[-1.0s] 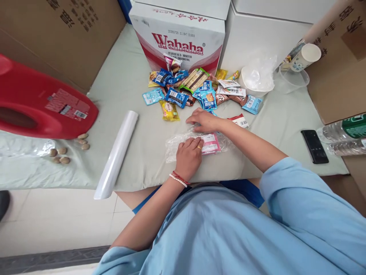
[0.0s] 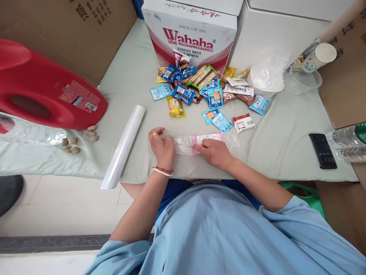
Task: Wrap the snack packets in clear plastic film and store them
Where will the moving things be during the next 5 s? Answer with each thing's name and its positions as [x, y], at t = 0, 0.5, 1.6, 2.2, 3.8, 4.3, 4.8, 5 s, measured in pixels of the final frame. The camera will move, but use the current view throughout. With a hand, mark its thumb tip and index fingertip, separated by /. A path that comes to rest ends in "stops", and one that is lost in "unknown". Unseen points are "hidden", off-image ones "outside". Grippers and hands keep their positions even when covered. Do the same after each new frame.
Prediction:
pink snack packet: [206, 142] [205, 143] [207, 142] [209, 141] hidden [296, 79] [295, 84] [295, 84]
clear plastic film sheet: [200, 144] [206, 142] [207, 142] [209, 142] hidden [296, 79] [295, 84] [295, 84]
clear plastic film sheet: hidden hidden hidden hidden hidden hidden [265, 72] [255, 93]
left hand: [168, 135]/[167, 129] [192, 144]/[189, 146] [209, 142]/[198, 129] [206, 146]/[202, 132] unknown
right hand: [200, 150]/[193, 148] [203, 159]/[197, 151] [217, 140]/[214, 141] [218, 142]/[213, 144] unknown

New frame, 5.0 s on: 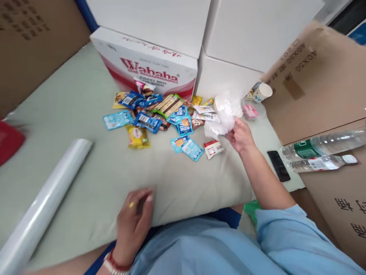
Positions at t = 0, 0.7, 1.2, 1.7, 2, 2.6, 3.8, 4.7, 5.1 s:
clear plastic film sheet: [220, 125] [164, 190] [160, 216] [180, 200] [180, 194] [177, 191] [163, 208] [180, 190] [180, 179]
clear plastic film sheet: [228, 111] [228, 137] [229, 105] hidden hidden hidden hidden hidden hidden
left hand: [153, 195]/[154, 189] [166, 194]/[160, 176] [159, 210]/[154, 207] [180, 187]/[175, 174] [173, 194]/[170, 194] [171, 185]/[170, 188] [145, 182]/[160, 189] [149, 182]/[158, 187] [133, 169]/[146, 178]
right hand: [224, 118]/[226, 123] [230, 138]/[234, 133] [227, 99]/[227, 104] [187, 176]/[186, 171] [193, 174]/[194, 173] [191, 180]/[192, 182] [177, 208]/[176, 190] [209, 171]/[206, 168] [225, 187]/[221, 191]

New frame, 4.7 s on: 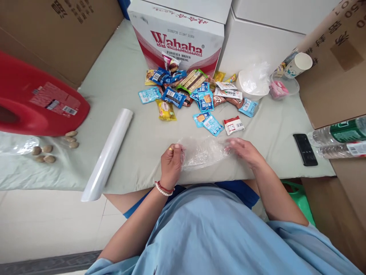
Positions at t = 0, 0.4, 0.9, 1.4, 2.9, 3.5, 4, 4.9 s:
clear plastic film sheet: [203, 153] [205, 139] [205, 147] [199, 146] [196, 159] stops
green-edged cracker packet: [192, 81] [192, 81] [192, 81] [192, 81] [192, 81] [188, 78] [264, 137] [258, 145]
left hand: [178, 143]/[184, 151] [165, 132]/[174, 142] [173, 126]/[174, 132] [180, 133]/[176, 134] [175, 151]/[174, 135] [174, 151]/[173, 137] [174, 150]/[173, 137] [177, 149]/[172, 138]
right hand: [228, 142]/[225, 142] [246, 150]/[241, 154] [246, 174]/[241, 178] [208, 144]/[209, 144] [216, 108]/[211, 108] [199, 79]/[196, 74] [267, 143]/[265, 141] [267, 147]/[265, 138]

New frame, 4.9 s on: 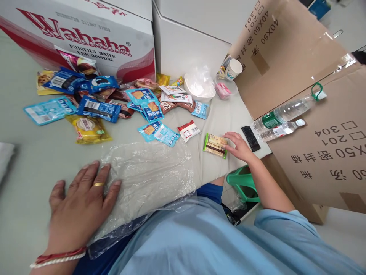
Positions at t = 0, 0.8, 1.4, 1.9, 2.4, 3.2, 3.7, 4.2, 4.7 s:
clear plastic film sheet: [150, 182] [150, 182] [150, 182] [150, 182] [150, 182] [150, 182] [153, 187] [145, 174] [148, 171]
green-edged cracker packet: [216, 145] [217, 147] [182, 142] [174, 177] [149, 174] [146, 175] [150, 172] stops
left hand: [115, 182]/[108, 166] [114, 183]/[110, 164] [115, 183]/[108, 165] [120, 186]/[101, 167] [120, 186]/[102, 167] [112, 190]/[93, 172] [103, 238]/[122, 209] [93, 199]/[106, 192] [59, 191]/[66, 181]
right hand: [223, 146]/[220, 138] [216, 151]/[215, 139] [181, 158]/[177, 138] [177, 183]/[164, 171] [151, 188]/[140, 168] [152, 184]/[141, 168] [181, 203]/[172, 199] [175, 165]/[171, 166] [178, 149]/[172, 143]

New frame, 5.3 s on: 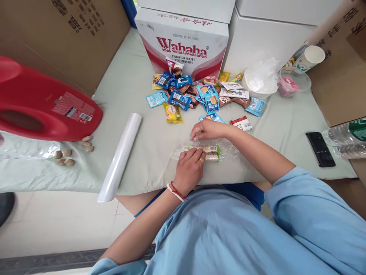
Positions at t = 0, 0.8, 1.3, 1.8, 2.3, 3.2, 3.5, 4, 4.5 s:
clear plastic film sheet: [207, 150] [207, 145] [209, 147] [198, 143] [204, 150] [214, 152] [217, 152] [199, 150] [213, 155]
green-edged cracker packet: [206, 154] [207, 152] [208, 152] [200, 148] [198, 150] [211, 151] [211, 151] [199, 149] [212, 155]
left hand: [201, 159]/[207, 154] [203, 156]/[209, 149] [200, 151]/[203, 146] [199, 150]/[200, 155] [178, 134]/[179, 137] [204, 154]/[207, 148] [204, 155]/[207, 147] [193, 148]/[192, 141] [209, 154]/[206, 147]
right hand: [196, 138]/[191, 140] [186, 121]/[189, 125] [202, 133]/[201, 132] [201, 146]/[197, 146] [202, 163]/[190, 158] [225, 147]/[226, 143] [232, 151]/[232, 152] [206, 147]/[205, 149] [218, 150]/[214, 152]

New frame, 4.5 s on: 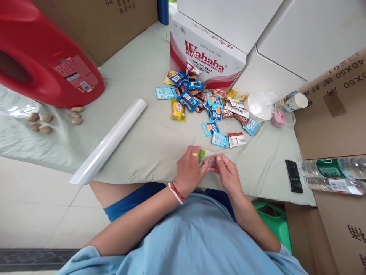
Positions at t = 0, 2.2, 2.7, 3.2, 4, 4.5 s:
clear plastic film sheet: [209, 160] [279, 117] stops
green-edged cracker packet: [207, 160] [279, 117] stops
clear plastic film sheet: hidden [262, 102] [269, 100] [201, 156] [196, 148] [192, 153]
right hand: [216, 156]/[210, 157] [283, 99]/[280, 95] [277, 98]/[277, 100] [216, 157]/[216, 158] [202, 165]/[199, 164] [203, 154]/[201, 155]

